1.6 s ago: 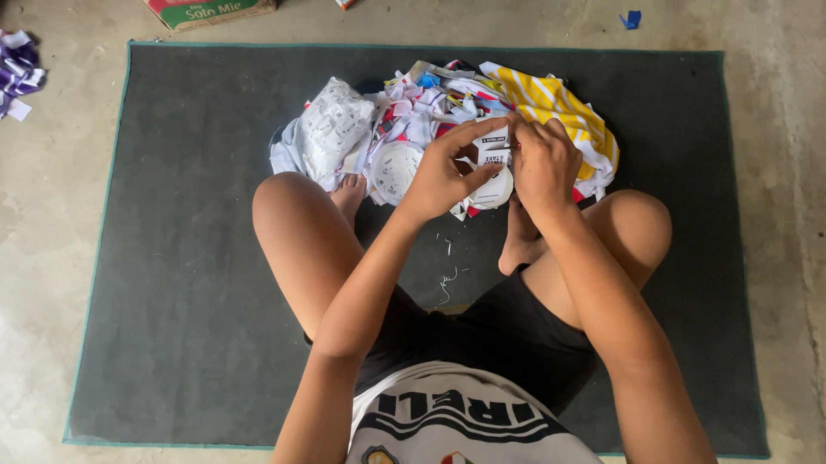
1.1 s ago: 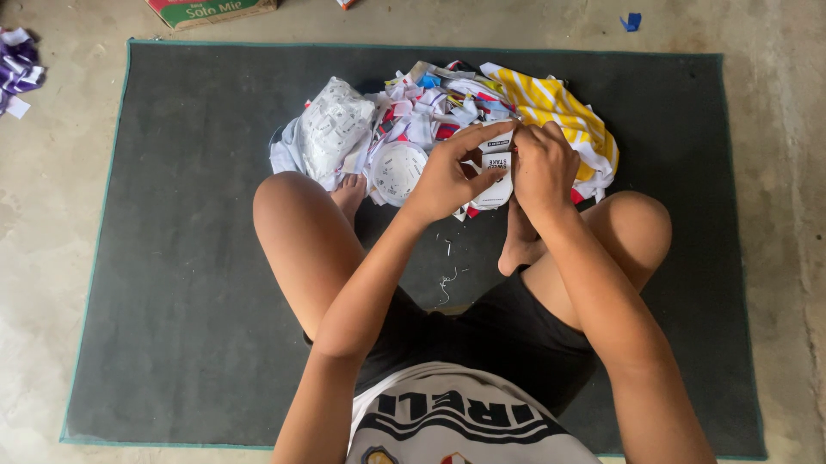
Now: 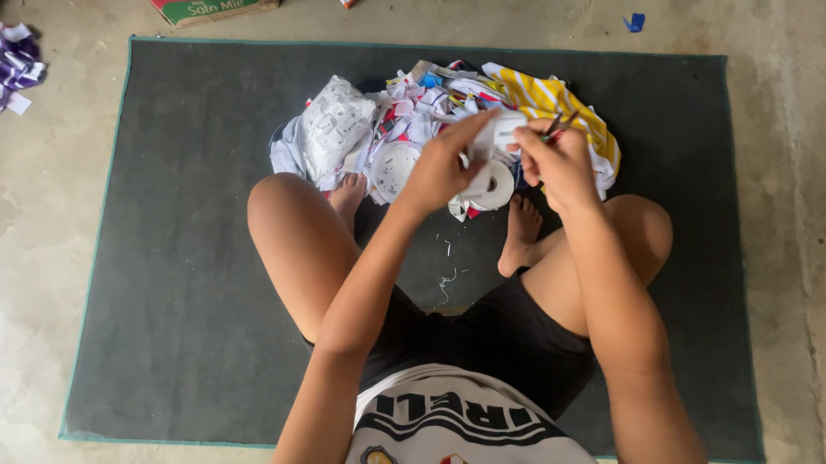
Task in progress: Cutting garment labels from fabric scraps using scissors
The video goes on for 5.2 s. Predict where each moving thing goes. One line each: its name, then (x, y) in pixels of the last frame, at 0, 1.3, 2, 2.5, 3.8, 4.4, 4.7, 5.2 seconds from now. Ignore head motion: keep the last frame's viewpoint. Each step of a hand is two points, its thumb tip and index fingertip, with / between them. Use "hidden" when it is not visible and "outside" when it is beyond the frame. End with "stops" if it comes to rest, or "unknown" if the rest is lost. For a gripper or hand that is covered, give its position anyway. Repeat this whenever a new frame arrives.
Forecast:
red and green thread snips: (555, 130) hidden (485, 123) (434, 132) (448, 112) stops
smaller white label roll: hidden hidden hidden (471, 130) (476, 113) (496, 101) (482, 102) (484, 87)
printed white label strip: (501, 137) (455, 128) hidden hidden hidden hidden hidden hidden
left hand: (484, 160)/(498, 106) (462, 127)/(458, 95) (473, 140)/(464, 117) (441, 128)/(441, 128) (455, 124)/(454, 122) stops
right hand: (516, 130)/(515, 135) (486, 172)/(481, 150) (473, 81)/(447, 93) (486, 120)/(492, 135) (471, 137)/(487, 120) (493, 125)/(514, 122) (478, 136)/(496, 131) (473, 142)/(496, 132)

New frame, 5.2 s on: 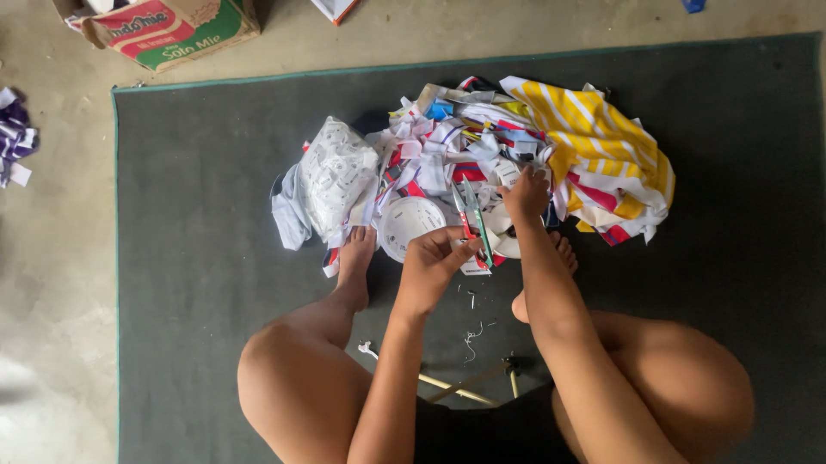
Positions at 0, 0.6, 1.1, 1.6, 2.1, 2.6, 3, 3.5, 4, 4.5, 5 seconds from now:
red and green thread snips: (472, 226) (470, 242) (470, 234) (468, 234) (479, 225) (486, 215) (461, 211) (435, 201) (519, 226) (483, 340) (482, 344)
smaller white label roll: (512, 174) (506, 208) (508, 209) (508, 209) (521, 184) (518, 170) (519, 182) (467, 406) outside (528, 175) (510, 185)
long printed label strip: hidden hidden (507, 192) (511, 168) (508, 184) (505, 198) (503, 208) (517, 221) (552, 256) (522, 287) (518, 301)
left hand: (480, 242)/(480, 235) (477, 264)/(476, 252) (479, 255)/(478, 244) (482, 255)/(480, 243) (489, 247)/(485, 236) (493, 236)/(492, 228) (475, 235)/(471, 222) (441, 207)/(441, 203) (525, 250)/(535, 253) (491, 358)/(499, 359) (495, 354)/(498, 361)
right hand: (500, 187)/(526, 175) (511, 168)/(531, 170) (534, 158)/(532, 162) (541, 133)/(541, 135) (535, 177)/(538, 170) (526, 185)/(527, 169) (524, 173)/(540, 157) (533, 221)/(514, 189) (537, 173)/(554, 113) (523, 163)/(553, 150) (505, 177)/(526, 173)

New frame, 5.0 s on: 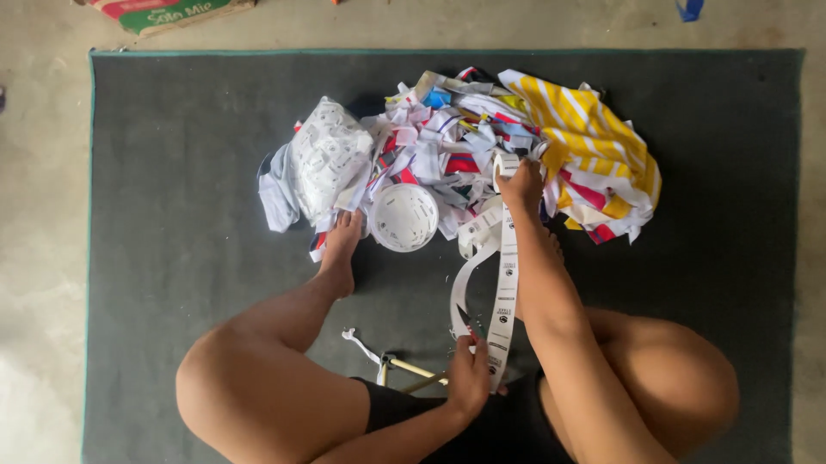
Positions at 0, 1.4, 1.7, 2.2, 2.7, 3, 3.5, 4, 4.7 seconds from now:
red and green thread snips: (470, 330) (406, 212) (406, 206) (448, 265) (478, 381) (459, 408) (418, 284) (506, 411) (420, 270)
smaller white label roll: (508, 169) (496, 268) stops
long printed label strip: (506, 290) (458, 261) (490, 296) (567, 272) (575, 313) (574, 339) (475, 346) (616, 310) (493, 305)
left hand: (482, 340)/(484, 347) (414, 223)/(415, 219) (421, 220)/(417, 220) (451, 291)/(472, 268) (530, 413)/(525, 400) (514, 440)/(518, 426) (462, 278)/(460, 291) outside/(507, 453) (468, 272)/(458, 281)
right hand: (498, 167)/(519, 164) (473, 258)/(494, 258) (482, 293)/(478, 273) (575, 246)/(564, 220) (605, 249)/(601, 214) (680, 281)/(631, 218) (474, 403)/(467, 384) (702, 185)/(708, 186) (486, 311)/(484, 318)

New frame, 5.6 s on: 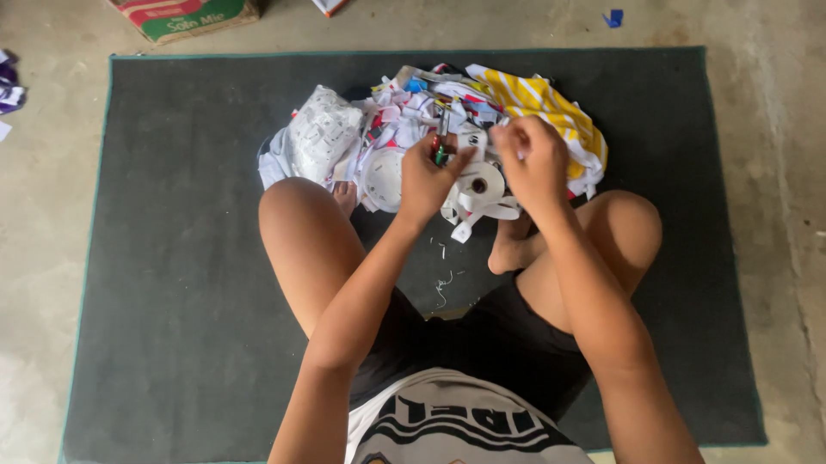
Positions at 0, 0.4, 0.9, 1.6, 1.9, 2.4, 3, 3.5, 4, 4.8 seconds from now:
red and green thread snips: (441, 142) (461, 140) (547, 131) (508, 152) (518, 141) (515, 126) (500, 143) (494, 146) stops
long printed label strip: (454, 174) (461, 158) (469, 137) (468, 159) (450, 145) (462, 141) (469, 157) (472, 165) stops
left hand: (472, 150)/(460, 148) (474, 162)/(460, 163) (468, 142)/(447, 110) (467, 142)/(461, 105) (450, 132)/(444, 98) (471, 146)/(459, 98) (481, 158)/(477, 118) (485, 161)/(483, 121) stops
right hand: (492, 129)/(508, 135) (459, 150)/(463, 147) (556, 105)/(532, 109) (476, 178)/(479, 171) (500, 164)/(498, 158) (502, 144)/(522, 143) (502, 138)/(523, 155) (502, 145)/(515, 156) stops

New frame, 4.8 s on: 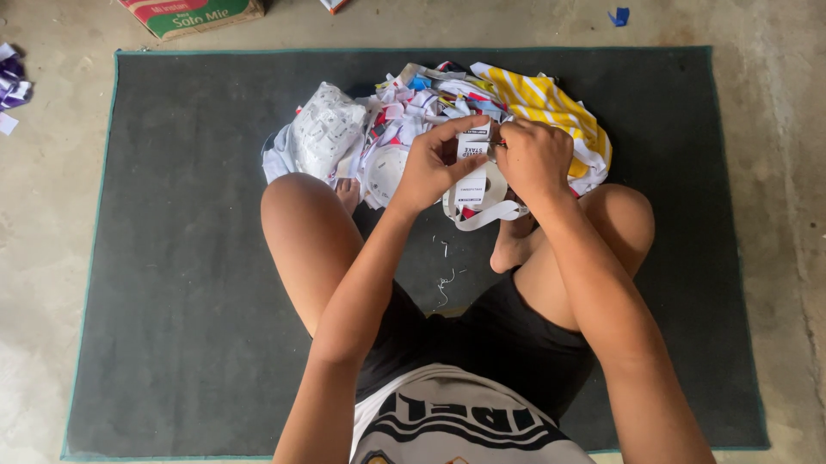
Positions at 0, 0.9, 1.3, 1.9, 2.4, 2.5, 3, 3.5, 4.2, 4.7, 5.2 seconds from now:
red and green thread snips: (496, 144) (509, 134) (550, 117) (595, 118) (586, 118) (579, 116) (538, 153) (518, 152) (511, 160) stops
long printed label strip: (472, 162) (462, 153) (489, 128) (527, 122) (516, 130) (508, 134) (451, 157) (473, 162) (487, 168) stops
left hand: (487, 161)/(484, 119) (473, 152)/(469, 110) (494, 174)/(501, 138) (402, 169)/(394, 159) (438, 118)/(428, 116) (457, 115)/(463, 109) (452, 142)/(456, 111) (489, 171)/(492, 119) (501, 176)/(507, 128) stops
right hand: (505, 139)/(514, 147) (501, 131)/(513, 141) (522, 117)/(500, 112) (571, 104)/(550, 103) (550, 113)/(535, 107) (540, 118)/(525, 112) (502, 168)/(487, 160) (501, 153)/(533, 165) (513, 163)/(520, 166) stops

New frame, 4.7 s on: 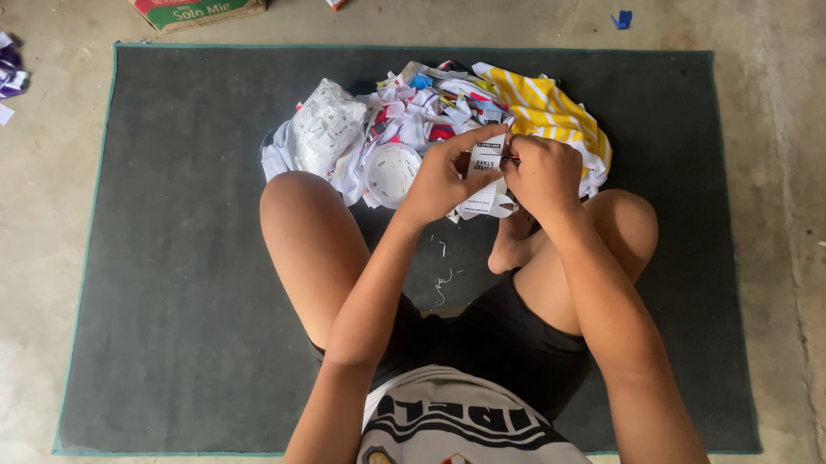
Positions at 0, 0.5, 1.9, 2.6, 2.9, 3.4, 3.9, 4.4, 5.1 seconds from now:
red and green thread snips: (508, 159) (508, 157) (506, 156) (506, 157) (533, 143) (555, 126) (573, 127) (562, 129) (528, 142)
long printed label strip: (484, 165) (485, 165) (484, 165) (489, 166) (477, 155) (500, 127) (510, 151) (499, 150) (483, 110)
left hand: (499, 174)/(505, 126) (498, 171)/(505, 124) (500, 173)/(506, 126) (502, 177)/(507, 133) (492, 169)/(497, 120) (498, 168)/(494, 102) (407, 158)/(402, 140) (447, 123)/(443, 120) (471, 104)/(465, 71)
right hand: (512, 162)/(517, 164) (512, 160)/(520, 164) (513, 160)/(517, 160) (510, 159)/(519, 160) (513, 142)/(532, 150) (505, 137)/(518, 109) (524, 133)/(537, 109) (519, 137)/(528, 113) (490, 157)/(500, 129)

